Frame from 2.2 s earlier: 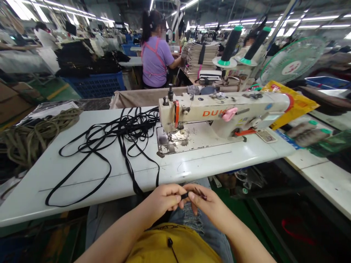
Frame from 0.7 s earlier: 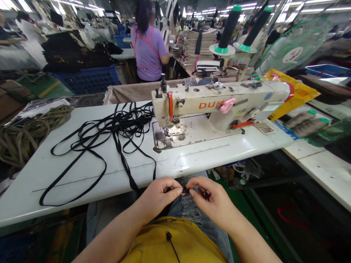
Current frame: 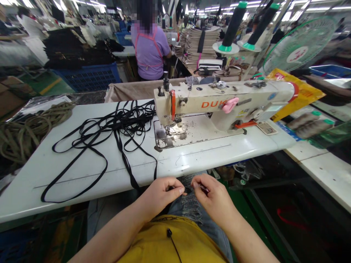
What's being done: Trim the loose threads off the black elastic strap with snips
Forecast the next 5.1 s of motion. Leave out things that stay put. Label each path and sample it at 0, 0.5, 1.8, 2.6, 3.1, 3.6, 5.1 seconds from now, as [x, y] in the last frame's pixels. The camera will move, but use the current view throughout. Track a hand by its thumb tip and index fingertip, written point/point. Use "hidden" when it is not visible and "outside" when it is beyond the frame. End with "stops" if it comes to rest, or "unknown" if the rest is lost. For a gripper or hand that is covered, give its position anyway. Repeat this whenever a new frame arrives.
black elastic strap: [183, 191] [185, 189] [187, 187] [176, 180] [179, 180] [172, 173] [167, 170]
metal thread snips: [203, 188] [200, 201] [210, 176] [198, 184] [199, 179] [192, 182] [183, 182]
left hand: [185, 188]/[185, 194] [186, 186]/[186, 193] [188, 189]/[187, 196] [179, 174]/[181, 182] [182, 174]/[183, 185] [174, 169]/[175, 179] [168, 163]/[169, 174]
right hand: [196, 185]/[192, 189] [197, 194]/[187, 190] [196, 177]/[198, 178] [183, 187]/[187, 189] [185, 181]/[188, 183] [180, 182]/[183, 184] [171, 189]/[179, 198]

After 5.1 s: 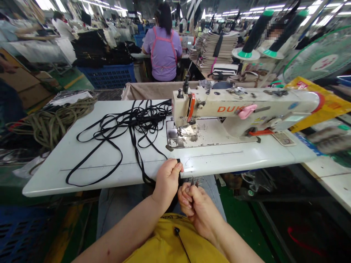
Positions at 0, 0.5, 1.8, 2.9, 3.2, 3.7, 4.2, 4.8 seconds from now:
black elastic strap: [179, 169] [187, 182] [182, 176] [181, 180] stops
metal thread snips: [194, 183] [224, 175] [223, 177] [207, 182] [197, 186] [195, 187] stops
left hand: [180, 163]/[180, 173] [188, 179]/[189, 184] [189, 178]/[187, 176] [186, 182]/[183, 180] stops
right hand: [183, 188]/[190, 197] [210, 174]/[214, 183] [208, 176]/[209, 185] [210, 185]/[206, 179] [202, 193]/[199, 185] [200, 193]/[198, 187] stops

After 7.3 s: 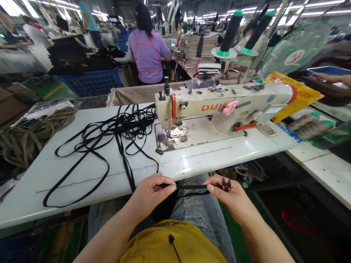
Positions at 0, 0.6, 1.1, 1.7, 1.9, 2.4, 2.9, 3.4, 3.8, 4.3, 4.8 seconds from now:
black elastic strap: [189, 188] [190, 192] [192, 184] [189, 190] [189, 188] [191, 187] [191, 185] [187, 186] [189, 186] [183, 194] [175, 182]
metal thread snips: [226, 184] [229, 189] [221, 186] [211, 189] [212, 191] [206, 192] [205, 193] [206, 197] [203, 192] [205, 187] [203, 189]
left hand: [175, 186]/[176, 188] [181, 205]/[180, 203] [187, 194]/[191, 200] [188, 205]/[192, 189] [188, 203]/[191, 183] [193, 201]/[192, 180] [193, 200]/[191, 179] [191, 194]/[187, 190] [190, 194]/[189, 189] [186, 181]/[186, 190] [177, 180]/[181, 179]
right hand: [207, 185]/[206, 184] [211, 181]/[206, 178] [207, 179]/[204, 176] [197, 183]/[195, 184] [197, 187]/[194, 191] [195, 190]/[195, 196] [195, 190]/[196, 197] [195, 189]/[191, 189] [197, 186]/[196, 192] [191, 184]/[193, 188] [192, 191]/[189, 194]

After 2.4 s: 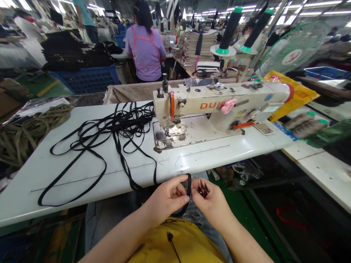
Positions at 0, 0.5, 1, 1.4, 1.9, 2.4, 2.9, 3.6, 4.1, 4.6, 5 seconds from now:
black elastic strap: [189, 185] [189, 183] [185, 184] [187, 184] [181, 192] [173, 180] [183, 181] [179, 189] [177, 185] [178, 178] [174, 178]
metal thread snips: [203, 190] [202, 191] [204, 195] [201, 190] [203, 185] [201, 187] [215, 188] [209, 187] [216, 183] [199, 218] [200, 191]
left hand: [191, 199]/[190, 178] [191, 198]/[189, 177] [188, 192]/[185, 188] [188, 191]/[187, 187] [184, 179]/[184, 188] [175, 178]/[179, 177] [182, 186]/[186, 182] [185, 192]/[188, 189] [183, 190]/[183, 186] [178, 179]/[180, 178] [175, 177]/[175, 178]
right hand: [193, 188]/[192, 194] [193, 188]/[194, 194] [193, 187]/[189, 187] [195, 184]/[194, 190] [189, 182]/[191, 186] [190, 189]/[187, 192] [203, 191]/[203, 203] [193, 187]/[191, 196] [199, 181]/[195, 189] [192, 218]/[187, 230] [192, 191]/[186, 184]

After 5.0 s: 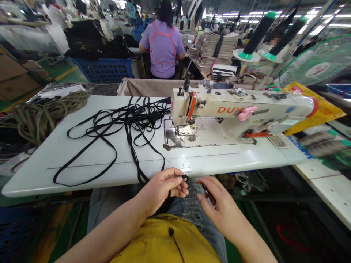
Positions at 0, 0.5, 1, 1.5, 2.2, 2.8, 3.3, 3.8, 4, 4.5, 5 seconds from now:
black elastic strap: [184, 178] [187, 180] [186, 182] [187, 189] [187, 182] [183, 180] [184, 179] [186, 177] [186, 175] [184, 171] [182, 170]
metal thread snips: [208, 194] [194, 186] [206, 182] [210, 188] [222, 183] [222, 191] [222, 186] [239, 188] [244, 191] [244, 189] [241, 188]
left hand: [186, 177]/[185, 178] [188, 179]/[188, 180] [191, 185]/[189, 183] [179, 189]/[184, 181] [164, 171]/[158, 178] [158, 166]/[155, 173] [160, 165]/[158, 169] [153, 160]/[147, 169] [150, 155]/[146, 164] [150, 157]/[148, 156] [146, 153]/[143, 156]
right hand: [200, 193]/[195, 186] [198, 191]/[193, 183] [203, 186]/[202, 184] [197, 187]/[198, 194] [213, 187]/[217, 199] [210, 191]/[209, 200] [211, 189]/[205, 193] [227, 188]/[224, 193] [229, 192]/[226, 194] [229, 192]/[227, 189] [227, 188]/[225, 188]

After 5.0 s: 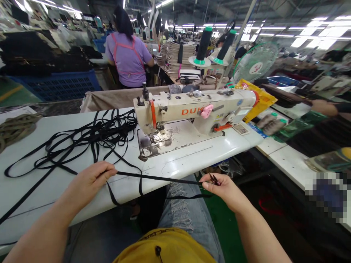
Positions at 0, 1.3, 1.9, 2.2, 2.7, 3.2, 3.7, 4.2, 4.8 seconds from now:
black elastic strap: [159, 178] [174, 191] [176, 190] [176, 192] [173, 187] [171, 186] [172, 187] [169, 190] [145, 192]
metal thread snips: [214, 180] [198, 183] [183, 196] [187, 190] [189, 194] [184, 189] [190, 181] [184, 200] [185, 219]
left hand: [116, 171]/[115, 174] [176, 199]/[180, 192] [176, 200]/[180, 190] [178, 203]/[181, 179] [175, 197]/[178, 175] [173, 197]/[174, 171] [175, 200]/[175, 173] [169, 200]/[171, 176] [132, 168]/[127, 160]
right hand: [201, 183]/[202, 183] [183, 185]/[181, 185] [188, 193]/[180, 191] [182, 186]/[181, 191] [181, 190]/[180, 193] [183, 193]/[182, 191] [187, 186]/[187, 189] [162, 204]/[171, 211] [176, 230]/[180, 230]

